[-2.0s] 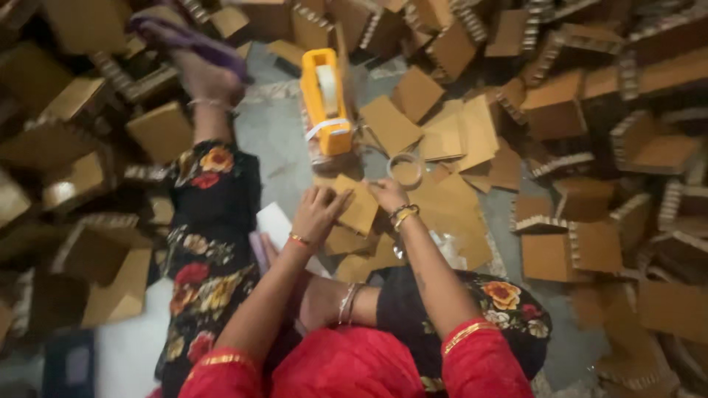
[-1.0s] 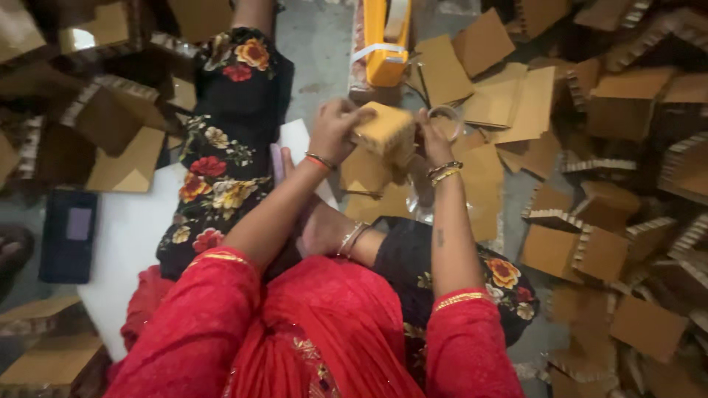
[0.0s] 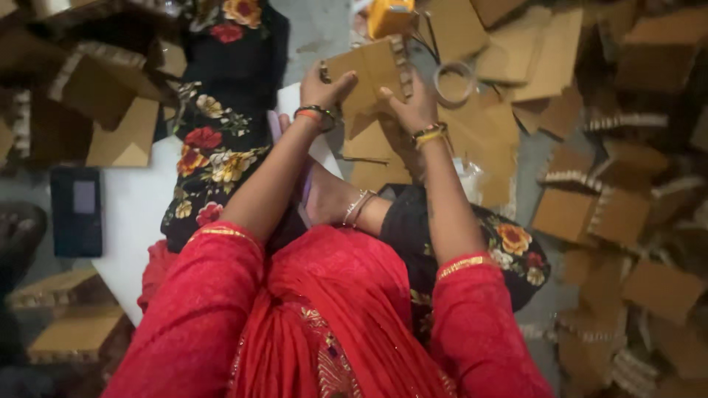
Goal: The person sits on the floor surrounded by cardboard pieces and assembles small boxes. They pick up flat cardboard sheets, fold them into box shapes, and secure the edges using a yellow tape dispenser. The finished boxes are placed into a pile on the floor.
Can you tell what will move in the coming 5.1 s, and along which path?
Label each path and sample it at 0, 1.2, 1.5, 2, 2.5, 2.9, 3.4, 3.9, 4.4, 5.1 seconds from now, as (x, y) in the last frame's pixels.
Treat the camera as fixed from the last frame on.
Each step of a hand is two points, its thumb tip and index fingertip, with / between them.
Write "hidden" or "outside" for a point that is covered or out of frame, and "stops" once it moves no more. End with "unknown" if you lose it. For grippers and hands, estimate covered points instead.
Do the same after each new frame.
folded honeycomb cardboard piece: (367, 77) (383, 82) (384, 80) (386, 83) (384, 78) (384, 78) (385, 78) (396, 56) (401, 62) (407, 69)
left hand: (353, 74)/(339, 64) (363, 83)/(372, 54) (360, 80)/(373, 60) (364, 81)/(376, 60) (366, 80)/(377, 56) (366, 78)/(377, 54) (368, 80)/(380, 57) (376, 65)/(378, 33) (377, 64)/(386, 40) (386, 78)/(390, 51)
right hand: (380, 91)/(403, 62) (393, 93)/(396, 70) (390, 90)/(395, 69) (392, 80)/(398, 69) outside outside outside/(423, 9) (408, 84)/(425, 68) (401, 83)/(425, 59) (412, 37)/(412, 38)

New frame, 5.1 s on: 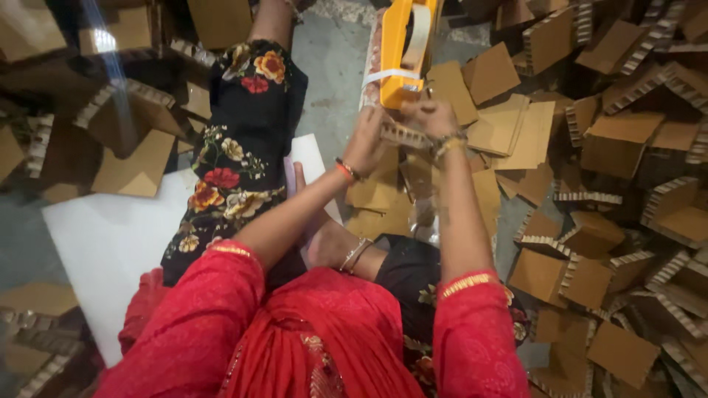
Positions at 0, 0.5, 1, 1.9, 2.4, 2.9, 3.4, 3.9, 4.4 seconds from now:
folded honeycomb cardboard piece: (404, 135) (412, 163) (407, 168) (388, 182) (393, 186) (386, 177) (377, 181) hidden hidden
left hand: (386, 141)/(390, 120) (400, 194)/(408, 186) (385, 178)/(390, 167) (378, 184)/(379, 163) (368, 184)/(384, 163) (366, 175)/(376, 154) (359, 182)/(366, 161) (185, 52)/(186, 31) (359, 181)/(364, 166)
right hand: (409, 111)/(408, 111) (431, 165)/(432, 150) (441, 150)/(423, 146) (402, 196)/(402, 165) (394, 188)/(394, 172) (392, 189)/(398, 165) (391, 197)/(396, 168) (464, 124)/(468, 114) (495, 93)/(504, 81)

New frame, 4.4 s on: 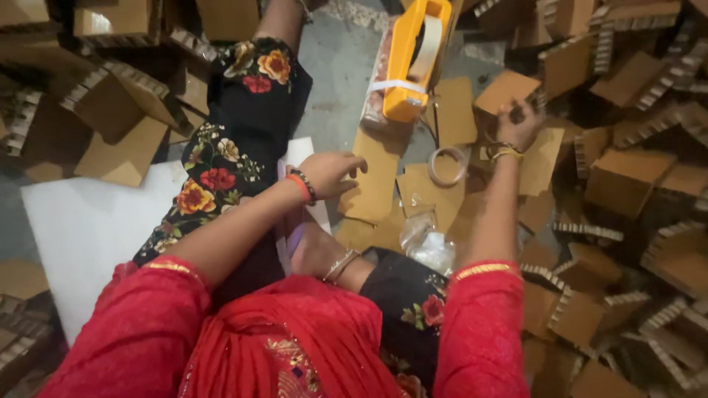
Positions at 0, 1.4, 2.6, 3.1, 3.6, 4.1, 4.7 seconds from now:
brown honeycomb cardboard piece: (508, 95) (367, 186) (398, 173) (390, 171) (386, 170) (379, 177) (369, 179)
thin tan cardboard sheet: (455, 111) (455, 111) (461, 101) (493, 99) (382, 204) (376, 190) (367, 197)
left hand: (355, 185)/(362, 171) (360, 148)/(360, 135) (377, 169)/(392, 164) (384, 174)/(392, 158) (370, 176)/(382, 153) (354, 185)/(376, 165) (361, 179)/(368, 157)
right hand: (501, 111)/(512, 99) (395, 190)/(394, 177) (451, 124)/(471, 108) (480, 120)/(492, 114) (385, 206)/(398, 194) (377, 181)/(394, 167) (390, 186)/(383, 162)

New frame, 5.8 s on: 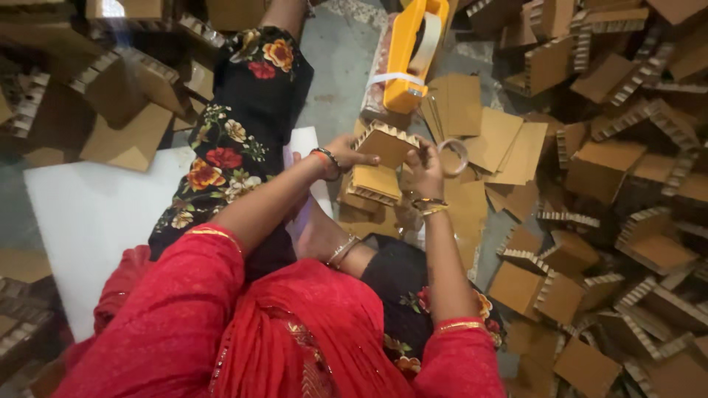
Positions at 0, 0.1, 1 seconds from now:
right hand: (411, 150)/(413, 140) (428, 126)/(425, 120) (400, 148)/(395, 162)

